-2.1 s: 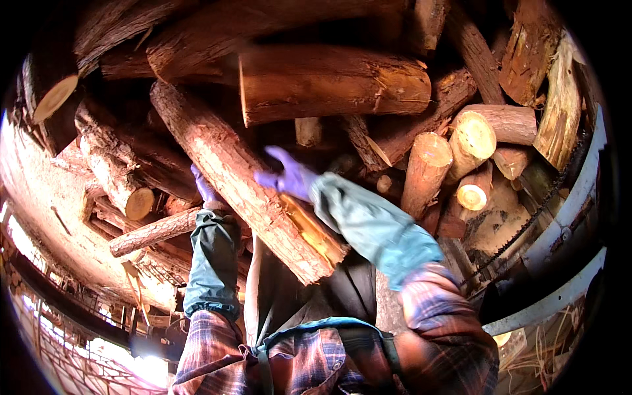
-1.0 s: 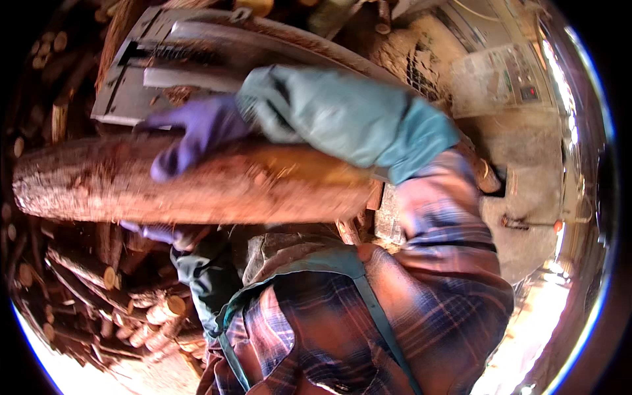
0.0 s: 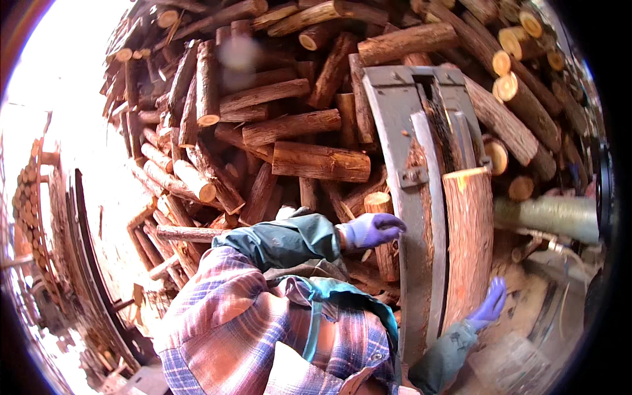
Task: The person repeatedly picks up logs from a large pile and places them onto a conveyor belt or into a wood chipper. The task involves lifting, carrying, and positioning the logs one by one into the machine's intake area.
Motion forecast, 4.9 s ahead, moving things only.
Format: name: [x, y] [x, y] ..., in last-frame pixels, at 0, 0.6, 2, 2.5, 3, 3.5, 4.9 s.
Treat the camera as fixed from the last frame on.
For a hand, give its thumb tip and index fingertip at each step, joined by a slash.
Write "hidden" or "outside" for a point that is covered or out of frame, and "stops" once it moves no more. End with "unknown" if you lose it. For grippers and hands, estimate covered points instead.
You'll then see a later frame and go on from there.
rough-barked log with a branch stub: [207, 84] [203, 80] [341, 103] [482, 282] [462, 225] stops
straight reddish-brown log: [291, 126] [291, 126] [291, 126] [291, 126] [291, 126] [291, 126] [288, 142]
left hand: [399, 229]/[405, 226] [213, 115]/[203, 112] [297, 111]/[314, 109] [460, 243]/[500, 256] [427, 258]/[449, 252] [214, 94]/[208, 94] [276, 119]/[292, 125]
right hand: [498, 284]/[499, 275] [285, 151]/[288, 154] [305, 154]/[331, 140] [423, 216]/[412, 202] [333, 202]/[318, 200] [287, 141]/[285, 149] [278, 128]/[297, 129]

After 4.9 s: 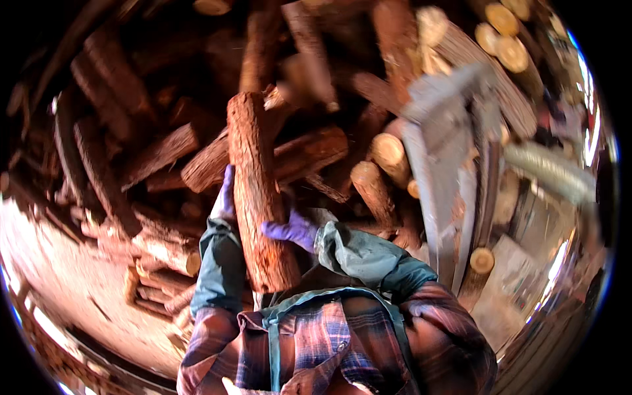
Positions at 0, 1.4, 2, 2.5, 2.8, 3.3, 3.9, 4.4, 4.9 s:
straight reddish-brown log: [257, 193] [477, 265] [477, 265] [477, 265] [477, 265] [477, 265] hidden hidden hidden
slightly bent log with flaky bark: [222, 153] [222, 153] [237, 139] [256, 159] [299, 179] [339, 233] [451, 168] [472, 222] [472, 222]
slender curved log: hidden [300, 184] [271, 129] stops
thick orange-brown log: [301, 156] [301, 156] [301, 156] [301, 156] [301, 156] [301, 156] [301, 156] [301, 156] [288, 162]
left hand: [225, 171]/[247, 165] [237, 205]/[235, 200] [194, 176]/[195, 169] [224, 174]/[230, 168] [294, 233]/[293, 217] [313, 247]/[336, 216] [425, 302]/[421, 294] [321, 221]/[322, 220] [219, 166]/[227, 165]
right hand: [263, 227]/[270, 186] [373, 244]/[365, 230] [269, 115]/[261, 125] [278, 129]/[264, 139] [312, 156]/[292, 165] [405, 263]/[376, 241] [502, 229]/[498, 218] [376, 235]/[368, 227] [357, 142]/[356, 148]

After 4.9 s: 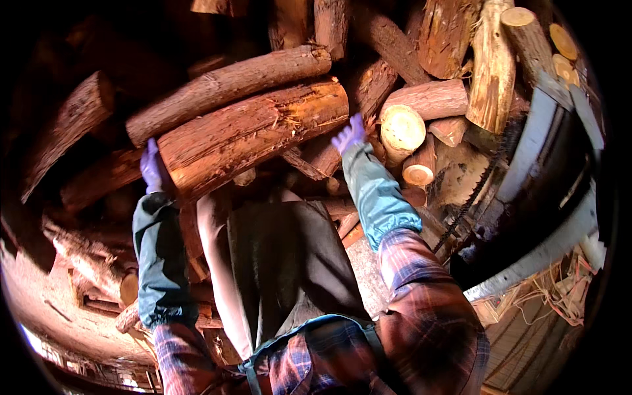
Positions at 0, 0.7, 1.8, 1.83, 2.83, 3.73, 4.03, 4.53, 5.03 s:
slender curved log: [229, 87] [229, 87] [254, 108] [254, 109] [308, 162] [514, 199] [472, 215] [468, 195] [463, 215]
thick orange-brown log: [255, 136] [261, 127] [378, 133] [378, 129] [402, 140] hidden hidden hidden hidden
left hand: [144, 143]/[157, 141] [132, 141]/[155, 125] [232, 127]/[230, 126] [228, 129]/[225, 128] [297, 206]/[283, 190] [506, 213]/[525, 181] [475, 194]/[490, 196] [477, 207]/[486, 201] [465, 208]/[473, 211]
right hand: [354, 109]/[346, 115] [331, 119]/[319, 116] [377, 134]/[368, 134] [378, 130]/[369, 130] [274, 134]/[247, 153] [497, 229]/[497, 207] [398, 231]/[393, 220] [391, 209]/[384, 198] [379, 202]/[373, 190]

